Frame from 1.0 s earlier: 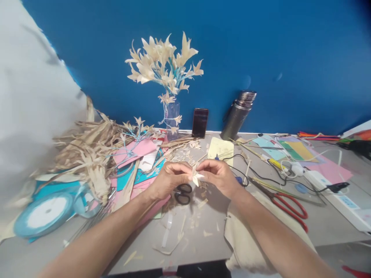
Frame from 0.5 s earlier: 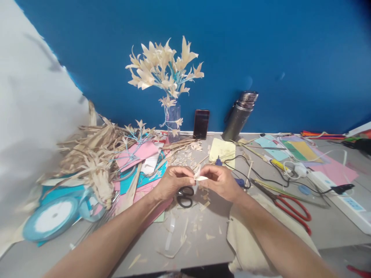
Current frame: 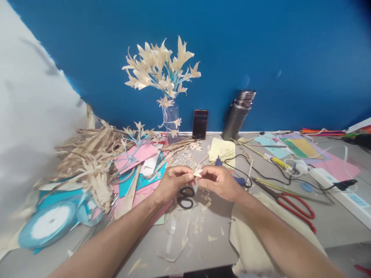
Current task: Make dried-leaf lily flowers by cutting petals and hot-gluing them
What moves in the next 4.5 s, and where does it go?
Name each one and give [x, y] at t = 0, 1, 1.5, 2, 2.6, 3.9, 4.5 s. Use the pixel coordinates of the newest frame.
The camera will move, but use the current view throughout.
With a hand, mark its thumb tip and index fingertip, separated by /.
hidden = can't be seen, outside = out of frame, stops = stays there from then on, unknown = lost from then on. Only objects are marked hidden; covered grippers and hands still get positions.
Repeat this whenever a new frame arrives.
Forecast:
partly made dried-leaf lily: [197, 175] [204, 181] [210, 173] [210, 170] [208, 173] [203, 183] [201, 186]
left hand: [195, 176]/[193, 180] [201, 182]/[197, 183] [192, 169]/[187, 176] [190, 167]/[189, 175] [192, 173]/[192, 175] [197, 185]/[196, 185] [196, 187]/[195, 186]
right hand: [197, 183]/[198, 183] [202, 173]/[200, 180] [207, 166]/[208, 174] [209, 164]/[209, 171] [207, 167]/[207, 173] [205, 172]/[200, 183] [205, 175]/[200, 182]

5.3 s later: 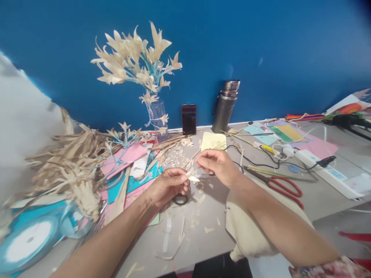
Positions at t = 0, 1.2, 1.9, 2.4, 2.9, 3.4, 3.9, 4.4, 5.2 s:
partly made dried-leaf lily: [192, 178] [181, 171] [166, 158] [178, 162] [182, 166] [176, 163] [179, 164] [179, 171] [186, 165]
small dried-leaf petal: hidden hidden [184, 144] [187, 155] [187, 163] [187, 158] [188, 163] [186, 172] hidden
left hand: [187, 178]/[186, 180] [179, 171]/[180, 173] [164, 163]/[163, 164] [175, 166]/[176, 166] [178, 168]/[180, 170] [170, 161]/[172, 164] [172, 164]/[175, 168] [173, 165]/[175, 170] [177, 169]/[181, 171]
right hand: [197, 160]/[197, 164] [185, 142]/[184, 141] [185, 145]/[187, 146] [189, 154]/[189, 155] [186, 162]/[189, 166] [190, 156]/[190, 159] [188, 167]/[187, 163] [185, 173]/[187, 171] [196, 152]/[197, 154]

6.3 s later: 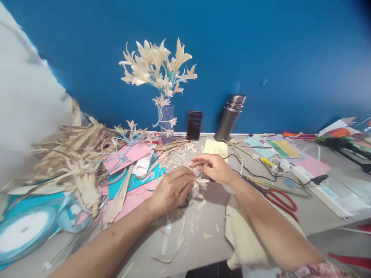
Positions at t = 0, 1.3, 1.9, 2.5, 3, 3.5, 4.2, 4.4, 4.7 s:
partly made dried-leaf lily: [199, 181] [191, 167] [191, 165] [193, 167] [198, 182] [201, 189] [200, 185] stops
left hand: [192, 183]/[199, 184] [184, 166]/[186, 169] [189, 169]/[189, 171] [188, 169]/[188, 172] [195, 179]/[195, 186] [197, 182]/[200, 187] [195, 180]/[197, 181] stops
right hand: [201, 171]/[191, 163] [196, 173]/[192, 166] [193, 166]/[197, 167] [200, 166]/[199, 164] [200, 164]/[201, 159] [203, 175]/[203, 172] [201, 177]/[199, 175] stops

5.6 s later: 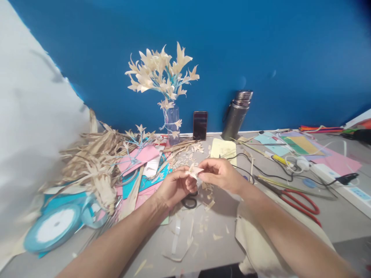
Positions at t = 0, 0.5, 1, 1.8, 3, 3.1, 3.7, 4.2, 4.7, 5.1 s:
partly made dried-leaf lily: [194, 171] [193, 175] [196, 177] [206, 183] [210, 171] [211, 171] [211, 173] [216, 188] [213, 178] [210, 173]
blue hot glue gun: hidden hidden hidden [226, 172] [237, 168] [236, 168] [240, 164] [245, 161] [247, 160] [252, 161]
left hand: [191, 176]/[186, 178] [191, 178]/[189, 180] [193, 173]/[192, 173] [203, 180]/[202, 182] [207, 168]/[208, 170] [208, 168]/[208, 170] [208, 170]/[210, 171] [213, 185]/[215, 190] [209, 172]/[209, 174] [205, 166]/[204, 165]
right hand: [199, 177]/[197, 175] [198, 175]/[199, 178] [200, 164]/[203, 165] [233, 180]/[231, 172] [231, 179]/[229, 177] [231, 179]/[229, 177] [235, 173]/[234, 175] [237, 171]/[238, 172] [240, 170]/[237, 166] [244, 170]/[240, 165]

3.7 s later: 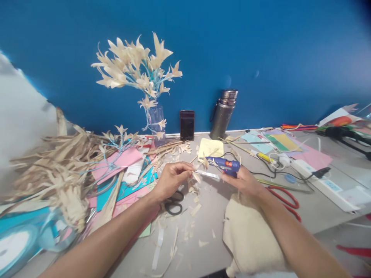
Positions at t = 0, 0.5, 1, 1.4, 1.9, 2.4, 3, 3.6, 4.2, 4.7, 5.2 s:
partly made dried-leaf lily: [195, 177] [201, 192] [196, 182] [192, 177] [194, 165] [206, 156] [182, 205] stops
small dried-leaf petal: hidden hidden hidden hidden hidden hidden hidden [205, 173] [193, 166] [177, 158] [186, 165]
blue hot glue gun: [225, 165] [229, 162] [229, 160] [232, 160] [236, 161] [221, 163] [223, 164] [221, 166] [221, 169] [226, 166] [218, 174]
left hand: [193, 173]/[195, 174] [199, 188]/[201, 193] [193, 176]/[194, 178] [188, 170]/[188, 169] [190, 165]/[188, 163] [202, 157]/[201, 154] [182, 195]/[187, 196] [210, 181]/[206, 180] [195, 171]/[193, 175] [178, 166]/[176, 167] [188, 167]/[187, 170]
right hand: [221, 175]/[221, 176] [223, 173]/[224, 173] [225, 171]/[224, 167] [229, 171]/[226, 167] [224, 173]/[227, 171] [208, 177]/[210, 169] [210, 174]/[213, 169] [206, 175]/[211, 171] [211, 179]/[210, 177] [214, 173]/[215, 170] [211, 185]/[210, 187]

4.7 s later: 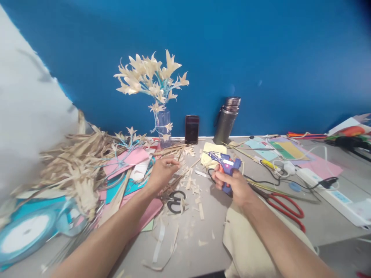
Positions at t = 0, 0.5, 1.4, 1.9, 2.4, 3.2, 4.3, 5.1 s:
small dried-leaf petal: [181, 158] [189, 165] [188, 165] [217, 192] [209, 187] [207, 186] [230, 216] [231, 216]
blue hot glue gun: [227, 168] [218, 175] [218, 173] [217, 167] [208, 166] [207, 166] [226, 183] [226, 183]
long thin wooden stick: [243, 169] [243, 169] [243, 169] [243, 169] [262, 175] [304, 188] [292, 213] [287, 213]
left hand: [182, 166]/[179, 167] [191, 167]/[190, 170] [190, 168]/[190, 169] [217, 195]/[213, 198] [211, 188]/[209, 191] [209, 188]/[208, 191] [231, 216]/[235, 218] [229, 218]/[233, 218]
right hand: [215, 174]/[216, 172] [212, 184]/[210, 187] [210, 180]/[216, 192] [214, 176]/[206, 174] unknown

